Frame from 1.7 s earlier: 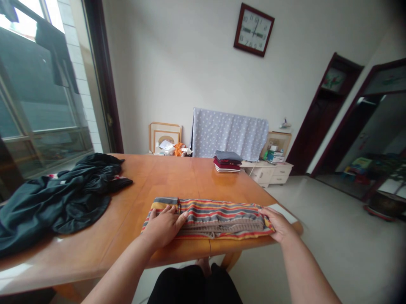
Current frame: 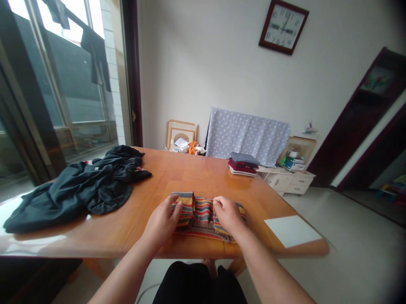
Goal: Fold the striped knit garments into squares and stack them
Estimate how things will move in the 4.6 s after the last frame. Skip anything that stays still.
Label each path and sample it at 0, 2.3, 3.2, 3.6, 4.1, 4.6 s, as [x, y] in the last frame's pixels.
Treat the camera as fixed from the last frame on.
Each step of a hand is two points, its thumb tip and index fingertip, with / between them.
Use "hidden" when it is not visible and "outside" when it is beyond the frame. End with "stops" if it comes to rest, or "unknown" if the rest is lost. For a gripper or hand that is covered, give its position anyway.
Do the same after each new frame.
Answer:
multicolored striped knit garment: [202, 217] [200, 220] [213, 216] [212, 217] [193, 210] [189, 216]
right hand: [215, 203]/[211, 205] [194, 199]/[189, 195] [241, 220]/[245, 229] [242, 213]/[243, 219] [200, 197]/[205, 200] [181, 196]/[180, 204]

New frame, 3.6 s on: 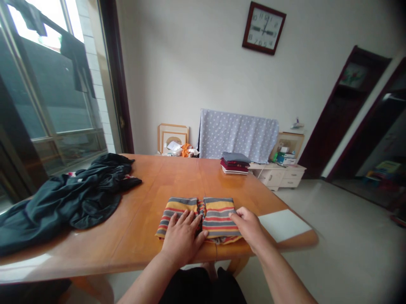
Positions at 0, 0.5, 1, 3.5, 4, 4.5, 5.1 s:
multicolored striped knit garment: [203, 220] [182, 215] [179, 222] [223, 222] [192, 218] [193, 220] [189, 224]
left hand: [206, 232]/[203, 217] [199, 245]/[198, 238] [161, 233]/[166, 221] [187, 222]/[184, 221] [135, 210]/[139, 204] [138, 213]/[118, 208] [125, 220]/[117, 210]
right hand: [232, 213]/[234, 219] [189, 201]/[193, 203] [170, 201]/[169, 210] [289, 217]/[289, 212] [256, 220]/[257, 211] [259, 224]/[257, 215] [259, 219]/[254, 212]

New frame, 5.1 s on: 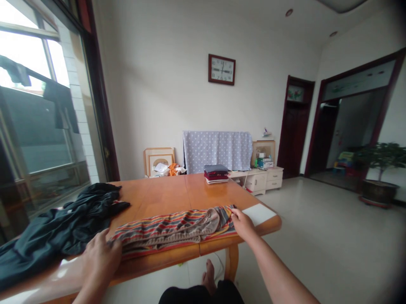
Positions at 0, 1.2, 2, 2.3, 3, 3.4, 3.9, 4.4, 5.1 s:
multicolored striped knit garment: [175, 229] [173, 229] [185, 228] [186, 227] [181, 230] stops
left hand: [119, 234]/[110, 229] [125, 254]/[137, 240] unknown
right hand: [234, 215]/[231, 210] [223, 221]/[220, 218] [239, 217]/[234, 219] [234, 207]/[234, 214] [233, 225]/[233, 216] [231, 222]/[230, 211] [228, 229]/[228, 220] [228, 229]/[228, 218] [227, 226]/[226, 218]

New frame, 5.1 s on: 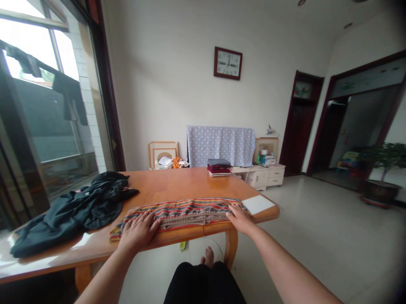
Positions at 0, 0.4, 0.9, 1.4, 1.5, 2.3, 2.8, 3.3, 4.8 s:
multicolored striped knit garment: [184, 215] [185, 214] [178, 215] [177, 214] [177, 214] [169, 215] [166, 215] stops
left hand: [158, 223]/[155, 215] [161, 218]/[158, 214] [202, 223]/[203, 212] [206, 222]/[205, 213] [206, 222]/[206, 213] [222, 226]/[219, 215] [208, 220]/[207, 224] [198, 214]/[197, 218] [196, 225]/[198, 217]
right hand: [228, 212]/[228, 206] [240, 201]/[244, 207] [234, 205]/[236, 205] [237, 206]/[238, 206] [236, 205]/[237, 203] [215, 197]/[214, 188] [203, 198]/[207, 191] [209, 199]/[206, 195] [210, 201]/[213, 203]

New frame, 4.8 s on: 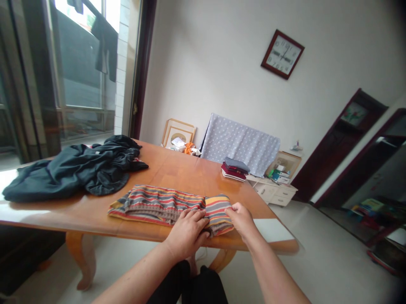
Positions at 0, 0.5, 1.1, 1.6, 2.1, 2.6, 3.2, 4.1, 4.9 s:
multicolored striped knit garment: [173, 208] [161, 204] [157, 207] [162, 204] [162, 206] [163, 206] [169, 208] [169, 207] [167, 203]
left hand: [208, 234]/[212, 225] [182, 228]/[185, 230] [167, 226]/[171, 229] [173, 222]/[176, 219] [166, 226]/[168, 224] [166, 208]/[167, 212] [185, 197]/[181, 201] [181, 196]/[174, 190] [202, 188]/[202, 191]
right hand: [227, 210]/[229, 213] [193, 198]/[196, 194] [194, 197]/[191, 195] [197, 198]/[202, 192] [192, 197]/[192, 190] [194, 201]/[193, 195] [198, 212]/[198, 201] [197, 212]/[199, 202] unknown

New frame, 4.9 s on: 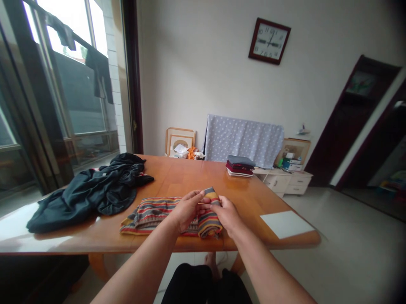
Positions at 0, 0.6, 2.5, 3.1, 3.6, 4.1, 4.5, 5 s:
multicolored striped knit garment: [173, 214] [183, 214] [184, 217] [190, 219] [203, 216] [209, 216] stops
left hand: [204, 193]/[206, 195] [198, 214]/[196, 214] [146, 204]/[133, 212] [149, 214]/[145, 215] [180, 194]/[180, 188] unknown

